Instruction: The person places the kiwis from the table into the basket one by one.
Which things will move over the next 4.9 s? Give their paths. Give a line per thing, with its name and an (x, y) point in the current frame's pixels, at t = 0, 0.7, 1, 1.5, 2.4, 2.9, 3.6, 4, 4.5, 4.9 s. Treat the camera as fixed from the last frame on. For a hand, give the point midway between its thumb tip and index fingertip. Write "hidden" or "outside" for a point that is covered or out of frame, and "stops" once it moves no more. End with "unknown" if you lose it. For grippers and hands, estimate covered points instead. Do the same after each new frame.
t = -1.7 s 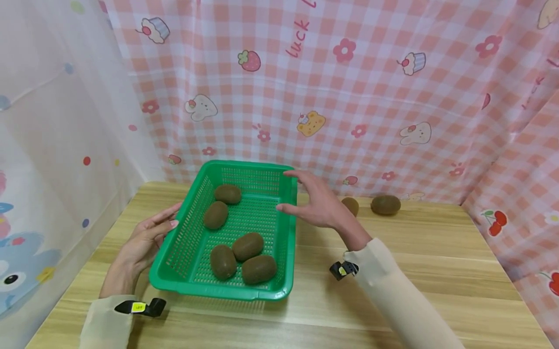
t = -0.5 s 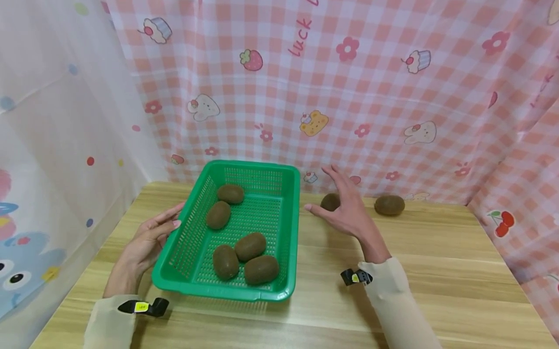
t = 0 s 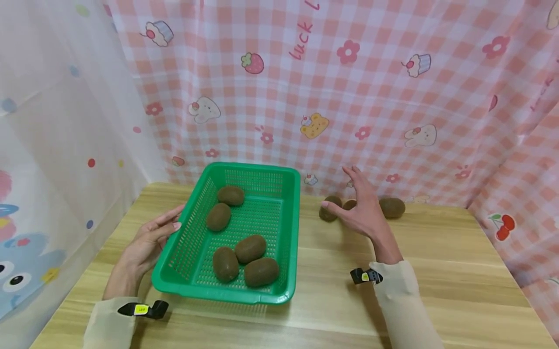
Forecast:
brown kiwi: (391, 207) (391, 207) (391, 207) (391, 207) (391, 207) (391, 206) (393, 206) (391, 205) (387, 202) (381, 200)
right hand: (329, 184) (355, 179) (364, 179) (382, 181) (385, 192) (382, 198) (383, 199) (382, 198) (378, 196) (373, 194)

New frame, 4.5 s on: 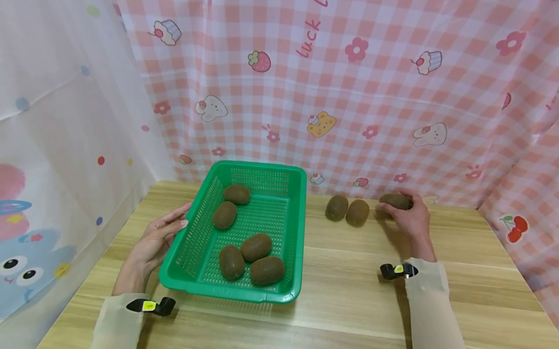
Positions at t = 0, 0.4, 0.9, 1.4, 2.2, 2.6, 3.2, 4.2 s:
brown kiwi: (395, 202) (389, 199) (379, 197) (372, 196) (360, 195) (353, 194) (345, 195) (332, 198)
right hand: (385, 196) (381, 193) (371, 192) (364, 190) (350, 189) (345, 188) (337, 190) (323, 192)

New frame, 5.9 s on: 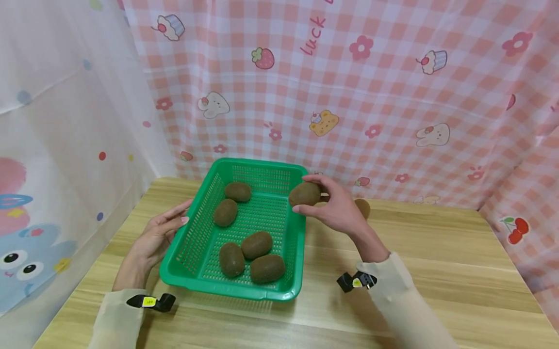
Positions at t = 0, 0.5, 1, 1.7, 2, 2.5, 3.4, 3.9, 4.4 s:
brown kiwi: (305, 195) (299, 193) (294, 194) (250, 205) stops
right hand: (296, 191) (290, 191) (286, 194) (287, 191) (288, 187) (294, 184) (313, 187) (326, 186) unknown

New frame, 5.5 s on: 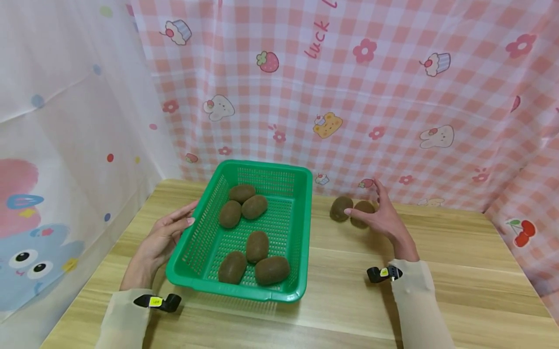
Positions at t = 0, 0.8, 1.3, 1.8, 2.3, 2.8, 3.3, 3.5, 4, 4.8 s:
brown kiwi: (362, 213) (362, 213) (362, 212) (362, 211) (361, 209) (357, 207) (352, 205) (349, 204) (344, 203) (338, 201)
right hand: (357, 191) (354, 202) (353, 206) (353, 205) (351, 203) (347, 200) (343, 198) (341, 198) (336, 197) (327, 195)

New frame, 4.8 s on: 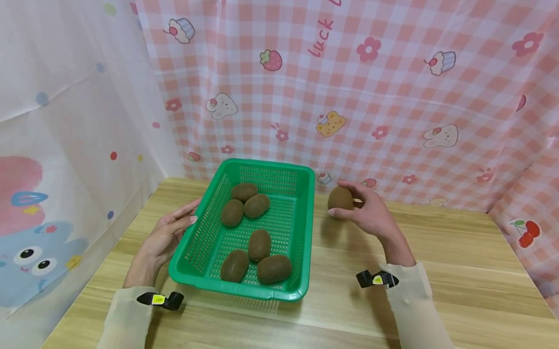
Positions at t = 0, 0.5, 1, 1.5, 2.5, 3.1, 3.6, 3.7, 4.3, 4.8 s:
brown kiwi: (341, 201) (334, 200) (328, 201) (321, 201) (312, 200) (306, 201) (298, 204) (266, 227) stops
right hand: (330, 194) (324, 196) (317, 197) (307, 199) (298, 196) (292, 197) (287, 199) (288, 198) (289, 191) (295, 185)

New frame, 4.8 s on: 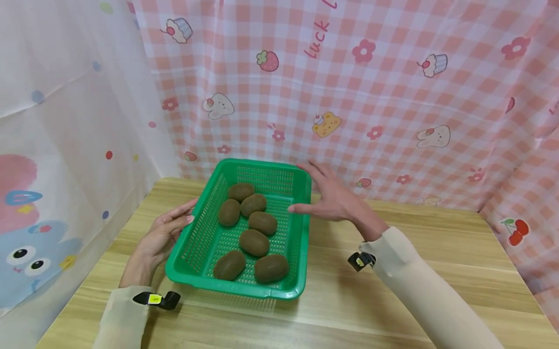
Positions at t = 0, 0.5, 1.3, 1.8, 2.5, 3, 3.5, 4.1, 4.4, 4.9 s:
brown kiwi: hidden hidden (337, 206) (337, 206) (336, 207) (337, 206) (338, 204) (333, 201) (331, 200) (327, 195)
right hand: (292, 185) (306, 180) (322, 185) (325, 197) (327, 203) (328, 204) (328, 201) (324, 198) (321, 195) (318, 190)

